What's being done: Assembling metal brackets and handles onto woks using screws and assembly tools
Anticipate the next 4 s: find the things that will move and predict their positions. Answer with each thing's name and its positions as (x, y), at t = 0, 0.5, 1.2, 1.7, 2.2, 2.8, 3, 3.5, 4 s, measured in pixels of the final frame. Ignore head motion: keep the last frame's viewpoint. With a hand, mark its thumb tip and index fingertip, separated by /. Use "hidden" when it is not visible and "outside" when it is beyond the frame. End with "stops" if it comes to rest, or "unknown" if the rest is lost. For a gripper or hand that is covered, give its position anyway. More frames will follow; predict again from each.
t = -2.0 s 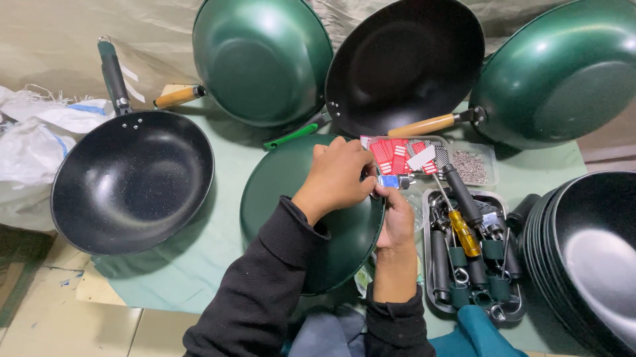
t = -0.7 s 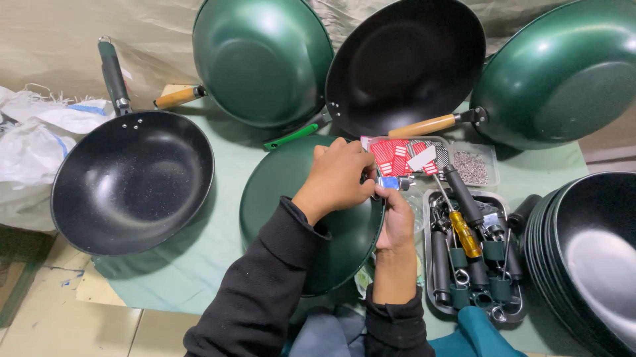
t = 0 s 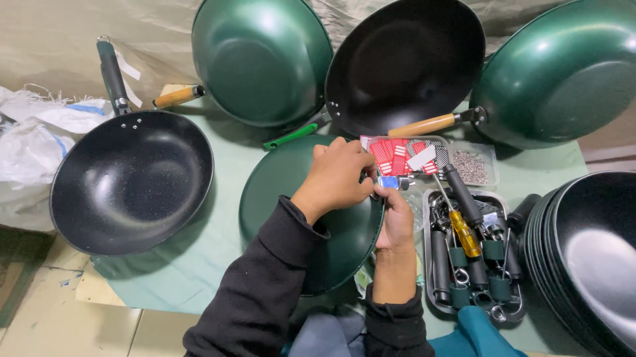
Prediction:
left hand: (369, 183)/(366, 184) (372, 185)/(367, 182) (371, 186)/(366, 183) (368, 181)/(364, 179) (380, 181)/(372, 178) (382, 179)/(375, 180) (375, 179)/(372, 183) stops
right hand: (377, 179)/(360, 175) (378, 187)/(365, 181) stops

